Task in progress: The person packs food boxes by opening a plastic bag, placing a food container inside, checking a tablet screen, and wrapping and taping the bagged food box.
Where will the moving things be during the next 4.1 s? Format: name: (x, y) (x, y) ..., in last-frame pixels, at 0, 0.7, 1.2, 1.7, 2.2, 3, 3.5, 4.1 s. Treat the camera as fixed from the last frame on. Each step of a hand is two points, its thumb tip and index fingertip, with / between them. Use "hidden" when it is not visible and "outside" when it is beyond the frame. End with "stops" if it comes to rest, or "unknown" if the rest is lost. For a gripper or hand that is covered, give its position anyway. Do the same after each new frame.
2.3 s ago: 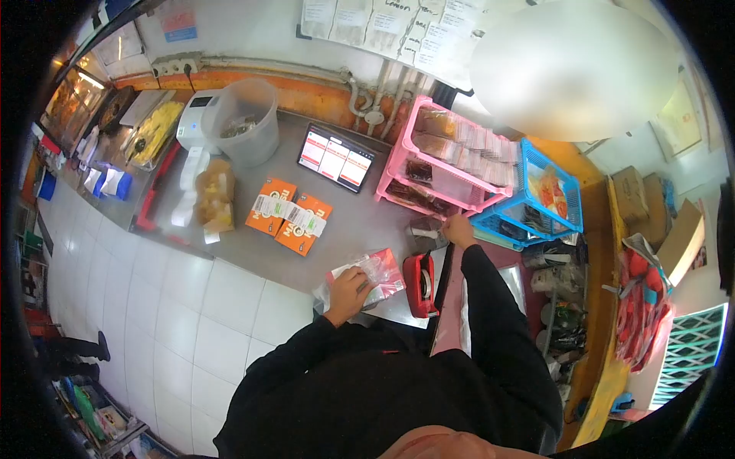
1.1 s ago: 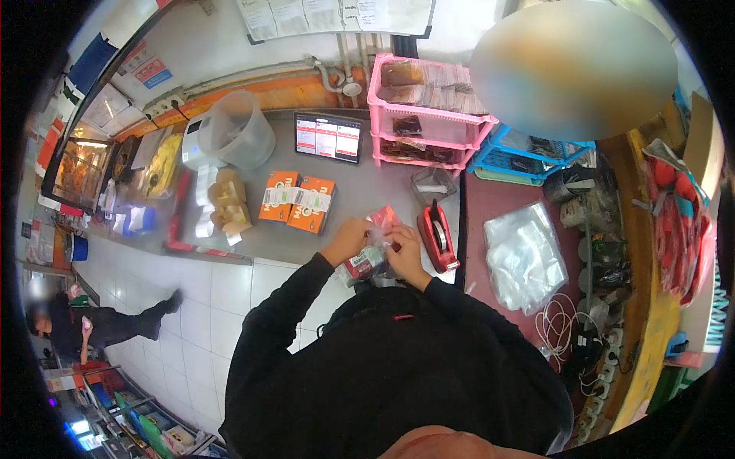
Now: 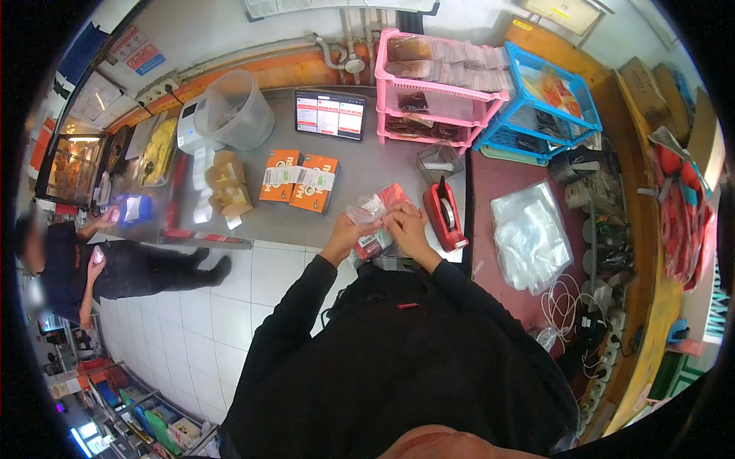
red and white food box in clear plastic bag: (378, 221) (377, 223) (378, 221) (367, 218) (365, 210) (365, 201) (367, 199) (358, 208)
left hand: (376, 223)/(375, 215) (378, 229)/(369, 225) (377, 240)/(375, 236) (381, 242)/(378, 236) (383, 238)/(377, 241) (378, 228)/(361, 228) (377, 226)/(361, 228) (300, 127)/(287, 125)
right hand: (387, 222)/(387, 228) (382, 221)/(387, 217) (415, 212)/(416, 212) (380, 191)/(389, 182) (382, 188)/(391, 181) (377, 205)/(385, 167) (377, 195)/(387, 167) (379, 192)/(383, 174)

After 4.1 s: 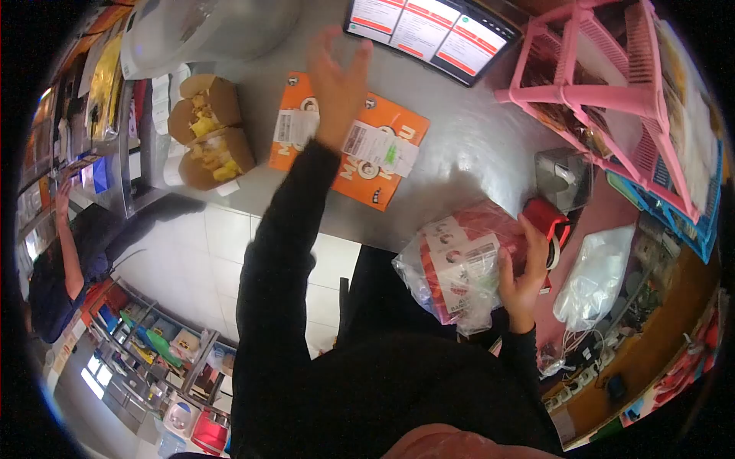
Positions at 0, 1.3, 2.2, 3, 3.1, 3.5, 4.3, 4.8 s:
red and white food box in clear plastic bag: (465, 264) (465, 261) (465, 261) (463, 261) (464, 262) (471, 274) (515, 384) (533, 391)
left hand: (368, 46)/(335, 33) (395, 37)/outside (395, 28)/outside (403, 27)/outside (401, 26)/outside (381, 111)/(356, 73) (516, 379)/(519, 360) outside
right hand: (506, 250)/(522, 221) (506, 246)/(515, 225) (505, 244)/(513, 227) (507, 245)/(514, 227) (507, 246)/(515, 229) (517, 250)/(531, 228) (543, 397)/(554, 372) (528, 404)/(531, 393)

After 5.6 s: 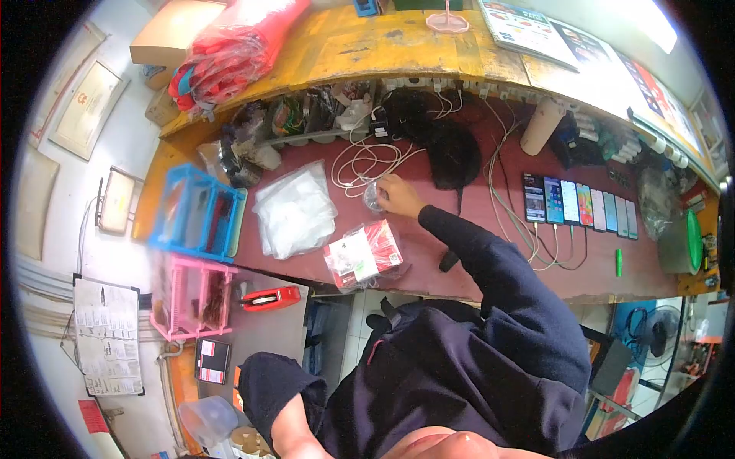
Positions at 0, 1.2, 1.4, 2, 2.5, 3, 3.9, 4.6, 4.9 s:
small dark sauce cup in clear plastic bag: (376, 197) (378, 199) (381, 187) (263, 320) (241, 357) (255, 370) (258, 361) (297, 328) (325, 290)
left hand: (272, 341)/(234, 319) (282, 314)/(233, 306) (277, 315)/(226, 309) (261, 321)/(244, 312) (238, 358)/(241, 356) (249, 372)/(255, 380) (250, 363)/(255, 370) (283, 317)/(290, 307) (319, 283)/(313, 268)
right hand: (380, 198)/(379, 191) (371, 180)/(372, 178) (368, 170)/(369, 167) (243, 321)/(237, 316) (220, 358)/(217, 355) (242, 288)/(246, 287) (218, 290)/(220, 289) (288, 208)/(292, 205) (357, 264)/(346, 249)

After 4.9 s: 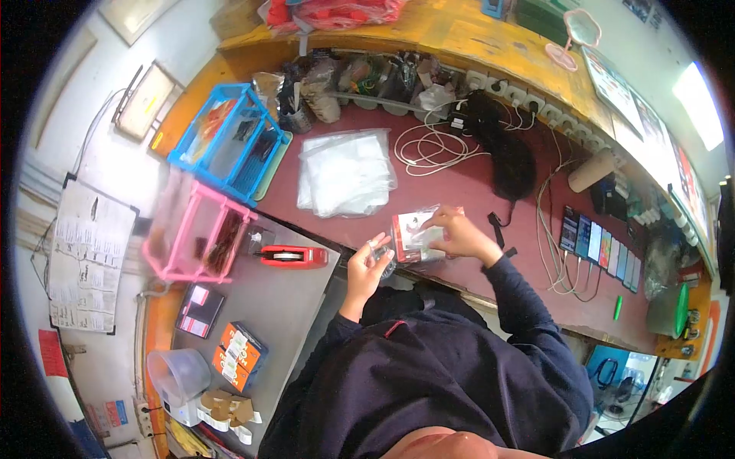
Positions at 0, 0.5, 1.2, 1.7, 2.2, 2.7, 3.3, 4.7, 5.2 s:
red and white food box in clear plastic bag: (421, 235) (445, 224) (470, 219) (473, 220) (474, 221) (476, 219) (475, 221) (471, 217) (481, 233)
small dark sauce cup in clear plastic bag: (385, 262) (398, 222) (422, 201) (422, 201) (422, 201) (422, 201) (422, 201) (422, 201) (433, 198)
left hand: (389, 252)/(383, 235) (446, 238)/(440, 215) (470, 211)/(461, 213) (471, 209)/(461, 212) (470, 216)/(466, 213) (475, 212)/(470, 207) (474, 211)/(470, 210) (455, 209)/(455, 206) (472, 216)/(471, 219)
right hand: (436, 243)/(429, 224) (458, 214)/(464, 212) (482, 215)/(486, 209) (480, 222)/(481, 213) (483, 219)/(480, 218) (485, 213)/(482, 213) (484, 211)/(482, 209) (466, 211)/(469, 207) (472, 223)/(479, 219)

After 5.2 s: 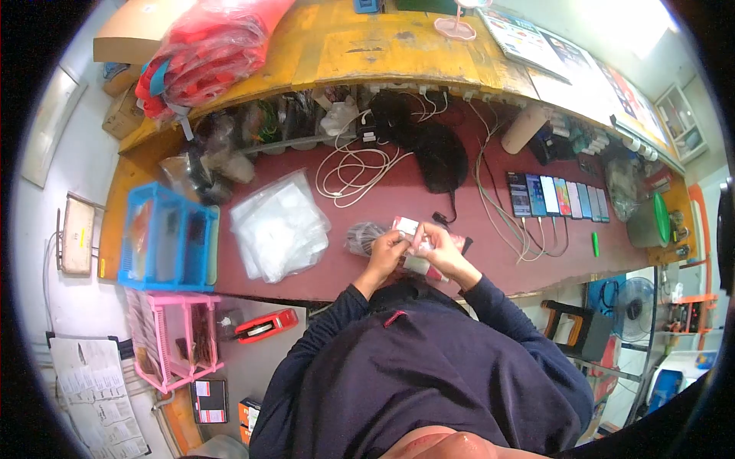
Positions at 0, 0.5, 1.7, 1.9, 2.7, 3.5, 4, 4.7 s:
red and white food box in clear plastic bag: (426, 249) (440, 241) (440, 243) (441, 246) (440, 243) stops
small dark sauce cup in clear plastic bag: (363, 239) (408, 194) (397, 254) (388, 252) (398, 244) stops
left hand: (410, 238)/(410, 240) (435, 219)/(431, 222) (429, 243)/(437, 238) (433, 244)/(438, 238) (413, 234)/(420, 239) (418, 243)/(422, 238) (419, 246)/(423, 241) (405, 244)/(420, 242)
right hand: (409, 251)/(415, 245) (441, 223)/(445, 223) (432, 247)/(435, 242) (429, 229)/(430, 226) (451, 215)/(444, 214) (453, 223)/(454, 222) (440, 233)/(443, 233) (446, 232)/(448, 234)

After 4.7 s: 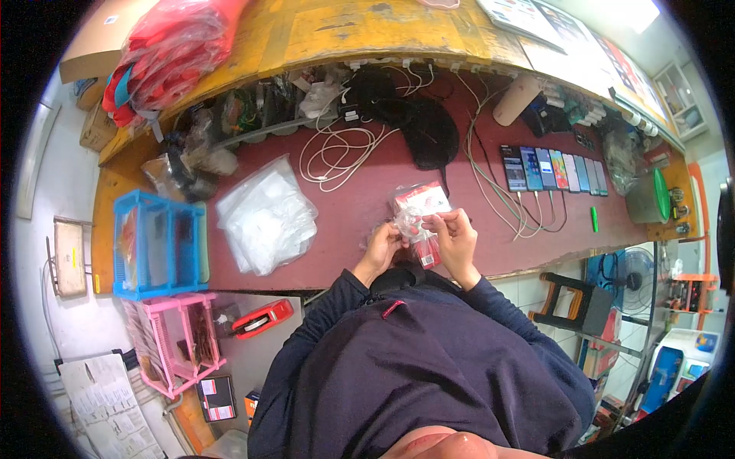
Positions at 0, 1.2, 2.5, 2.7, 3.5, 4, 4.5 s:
left hand: (394, 228)/(410, 226) (409, 233)/(417, 231) (397, 234)/(396, 230) (396, 237)/(398, 231) (396, 228)/(395, 222) (395, 230)/(397, 228) (404, 225)/(401, 226)
right hand: (436, 216)/(439, 218) (436, 221)/(436, 223) (416, 221)/(415, 218) (416, 222)/(414, 215) (415, 221)/(412, 215) stops

